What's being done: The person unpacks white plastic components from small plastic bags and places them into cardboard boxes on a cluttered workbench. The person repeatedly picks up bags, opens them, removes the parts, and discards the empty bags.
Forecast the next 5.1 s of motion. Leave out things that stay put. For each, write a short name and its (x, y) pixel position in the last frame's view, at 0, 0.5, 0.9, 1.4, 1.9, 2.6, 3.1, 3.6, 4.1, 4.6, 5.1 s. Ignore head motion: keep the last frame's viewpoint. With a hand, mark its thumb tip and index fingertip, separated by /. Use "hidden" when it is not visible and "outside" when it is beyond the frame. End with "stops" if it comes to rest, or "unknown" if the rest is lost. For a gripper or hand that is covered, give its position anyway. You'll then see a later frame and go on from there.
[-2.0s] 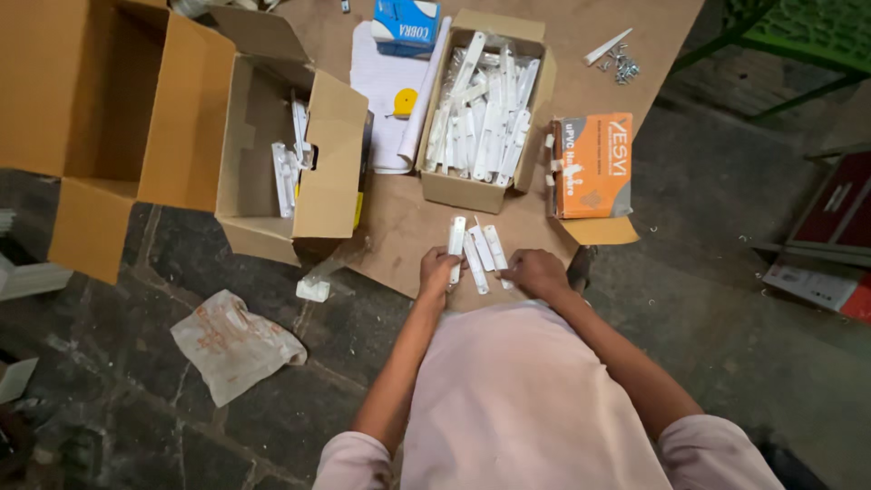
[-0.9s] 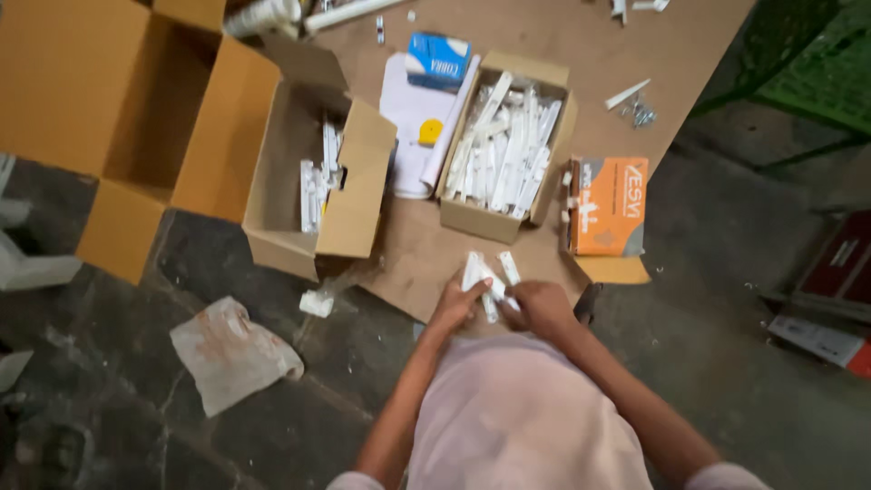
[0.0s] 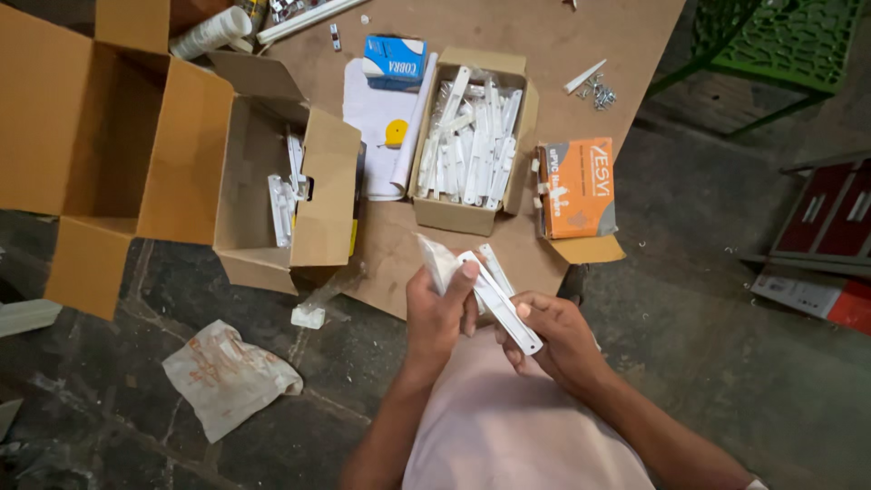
white plastic latch in clear bag: (437, 264) (347, 247) (95, 189) (444, 269) (460, 258) (464, 285) (438, 300) (437, 318) (428, 312) (411, 297) (322, 339)
white plastic latch in clear bag: (465, 285) (465, 285) (465, 285) (465, 285) (465, 285) (495, 309) (478, 310) (467, 310) (462, 313) (458, 334) (338, 316)
white plastic latch: (499, 302) (424, 253) (89, 91) hidden hidden hidden hidden hidden hidden hidden hidden
white plastic latch in clear bag: (495, 269) (495, 269) (495, 269) (499, 267) (506, 257) (513, 294) (516, 317) (496, 319) (489, 319) (478, 300) (270, 175)
left hand: (471, 265)/(482, 265) (378, 238)/(387, 253) (84, 150)/(101, 158) (460, 273)/(454, 273) (473, 269)/(462, 268) (487, 299)/(492, 297) (492, 308)/(494, 298) (499, 323)/(495, 323) (484, 314)/(485, 324) (461, 300)/(466, 304) (305, 310)/(326, 293)
right hand: (522, 304)/(504, 316) (531, 294)/(510, 306) (514, 277)/(498, 290) (500, 296)/(521, 276) (514, 283)/(531, 273) (531, 330)/(557, 323) (526, 355)/(531, 331) (516, 370)/(536, 358) (512, 364)/(527, 358) (499, 342)/(517, 332) (318, 302)/(305, 257)

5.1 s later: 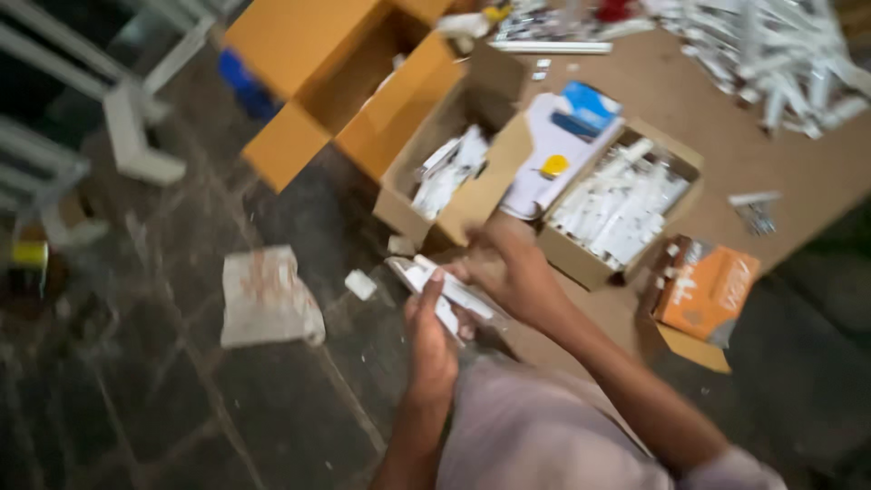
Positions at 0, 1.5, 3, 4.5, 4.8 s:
white plastic latch in clear bag: (433, 302) (513, 371) (517, 294) (583, 357) (587, 361)
white plastic latch in clear bag: (459, 291) (582, 359) hidden hidden hidden
left hand: (437, 271)/(455, 268) (555, 359)/(552, 337) (510, 275)/(546, 285) (614, 353)/(617, 331) (617, 361)/(628, 336)
right hand: (459, 268)/(468, 228) (625, 368)/(619, 354) (547, 348)/(567, 314) (623, 332)/(622, 316) (615, 335)/(611, 324)

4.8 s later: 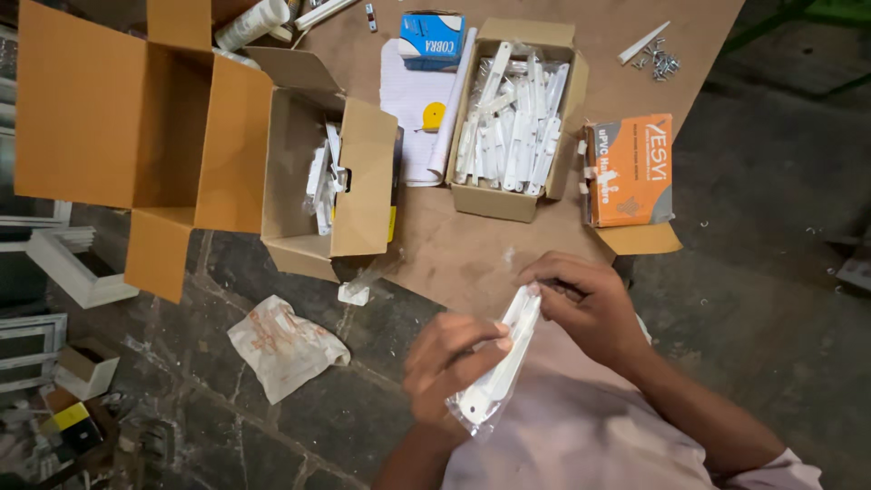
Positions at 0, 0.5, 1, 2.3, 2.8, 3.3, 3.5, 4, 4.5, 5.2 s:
white plastic latch in clear bag: (499, 358) (406, 284) (319, 220) hidden hidden hidden hidden hidden hidden hidden
white plastic latch in clear bag: hidden hidden hidden hidden hidden (536, 244) (547, 262) (549, 295) (533, 323) (535, 294)
left hand: (516, 360)/(505, 341) (422, 294)/(406, 280) (306, 224)/(318, 204) (375, 225)/(383, 218) (348, 222)/(359, 216) (448, 270)/(434, 252) (501, 271)/(470, 252) (512, 273)/(497, 253) (523, 283)/(536, 276) (525, 348)/(516, 274)
right hand: (534, 294)/(526, 284) (521, 272)/(506, 256) (527, 259)/(524, 246) (493, 147)/(531, 100) (518, 147)/(555, 102) (526, 276)/(543, 224) (540, 278)/(549, 236) (535, 297)/(529, 282) (548, 351)/(533, 297) (544, 325)/(544, 262)

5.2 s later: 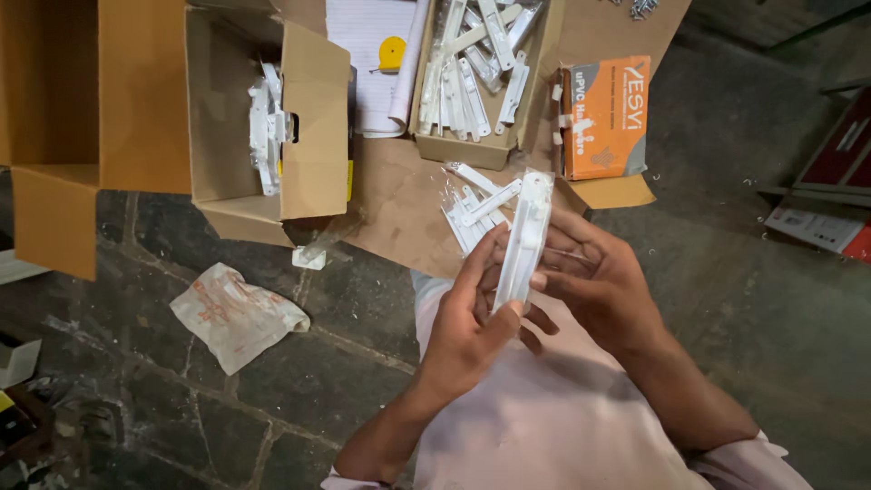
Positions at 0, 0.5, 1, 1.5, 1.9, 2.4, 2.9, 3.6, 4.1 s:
white plastic latch in clear bag: (524, 245) (222, 143) hidden hidden hidden hidden hidden hidden hidden
white plastic latch: (491, 203) (491, 203) (472, 207) (340, 171) (75, 59) hidden hidden hidden hidden
white plastic latch: (475, 178) (475, 178) (475, 178) (475, 178) (475, 178) (455, 179) (513, 225) (583, 279) (591, 296)
empty clear plastic bag: hidden hidden hidden (508, 197) (527, 191) stops
left hand: (517, 304)/(502, 223) (228, 187)/(220, 161) (448, 217)/(435, 187) (346, 219)/(308, 200) (87, 98)/outside (438, 200)/(409, 175) (460, 220)/(482, 205) (506, 306)/(527, 270) (510, 320)/(536, 281)
right hand: (536, 278)/(531, 208) (564, 200)/(559, 178) (498, 209)/(496, 196) (524, 204)/(535, 163) (519, 210)/(523, 181) (493, 190)/(492, 181) (559, 221)/(566, 223) (598, 224)/(612, 241) (600, 225)/(613, 251)

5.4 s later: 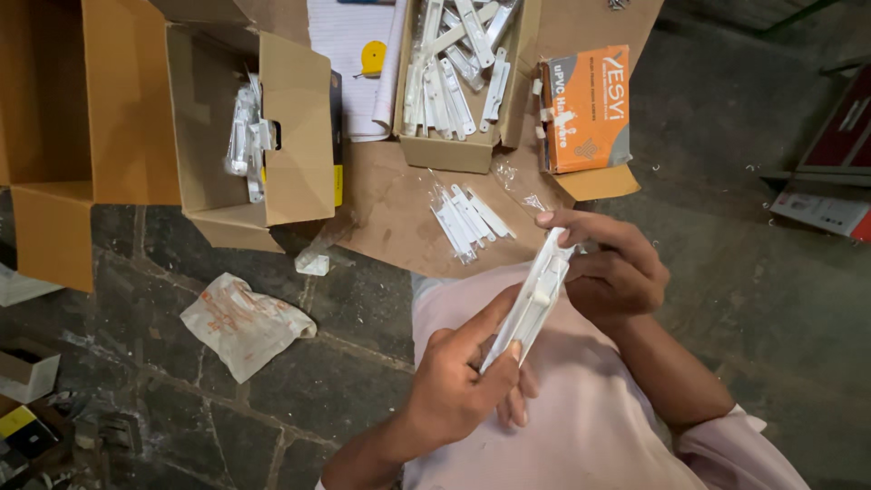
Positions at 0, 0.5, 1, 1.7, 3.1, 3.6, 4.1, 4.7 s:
white plastic latch: (531, 302) (518, 291) (347, 231) hidden hidden hidden hidden hidden
white plastic latch in clear bag: (489, 214) (489, 214) (489, 214) (486, 218) (478, 258) (478, 254) (237, 148) hidden
left hand: (516, 353)/(526, 284) (515, 353)/(528, 288) (391, 279)/(353, 234) (455, 221)/(442, 204) (496, 313)/(491, 234) (492, 307)/(493, 238) (270, 180)/(248, 148) (452, 218)/(426, 197)
right hand: (544, 245)/(570, 264) (536, 253)/(566, 268) (527, 222)/(534, 217) (496, 254)/(496, 243) (507, 341)/(492, 298) (508, 341)/(492, 296) (497, 314)/(476, 264) (472, 228)/(481, 212)

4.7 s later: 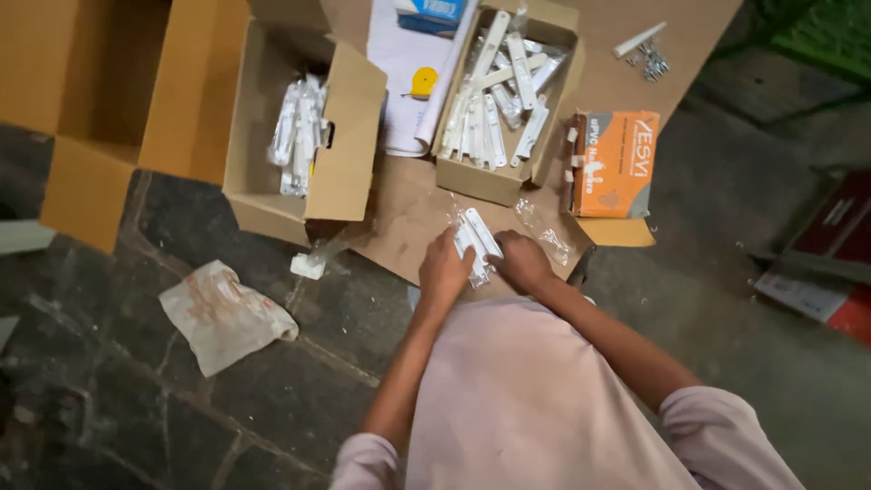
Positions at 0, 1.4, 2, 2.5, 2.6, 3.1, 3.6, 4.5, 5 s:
white plastic latch in clear bag: (483, 233) (378, 185) hidden hidden hidden hidden hidden hidden hidden
white plastic latch in clear bag: (472, 245) hidden (492, 238) (559, 269) (558, 282) (531, 301) (285, 143) (312, 131) (312, 131)
white plastic latch in clear bag: (467, 255) (472, 263) (492, 288) (487, 273) (487, 295) (485, 314) (339, 307) (507, 300) (480, 299)
white plastic latch in clear bag: hidden hidden (462, 275) (486, 315) (495, 316) (447, 277) (307, 250) (431, 321) (430, 323)
left hand: (473, 247)/(450, 224) (484, 241)/(459, 221) (488, 254)/(477, 238) (474, 287)/(493, 253) (486, 282)/(497, 252) (490, 270)/(480, 253) (333, 234)/(303, 212) (453, 284)/(443, 250) (461, 289)/(437, 239)
right hand: (489, 259)/(498, 245) (398, 217)/(413, 198) (497, 272)/(496, 248) (575, 274)/(549, 297) (574, 285)/(544, 307) (545, 286)/(522, 311) (304, 176)/(310, 147) (537, 322)/(516, 286) (532, 313)/(504, 296)

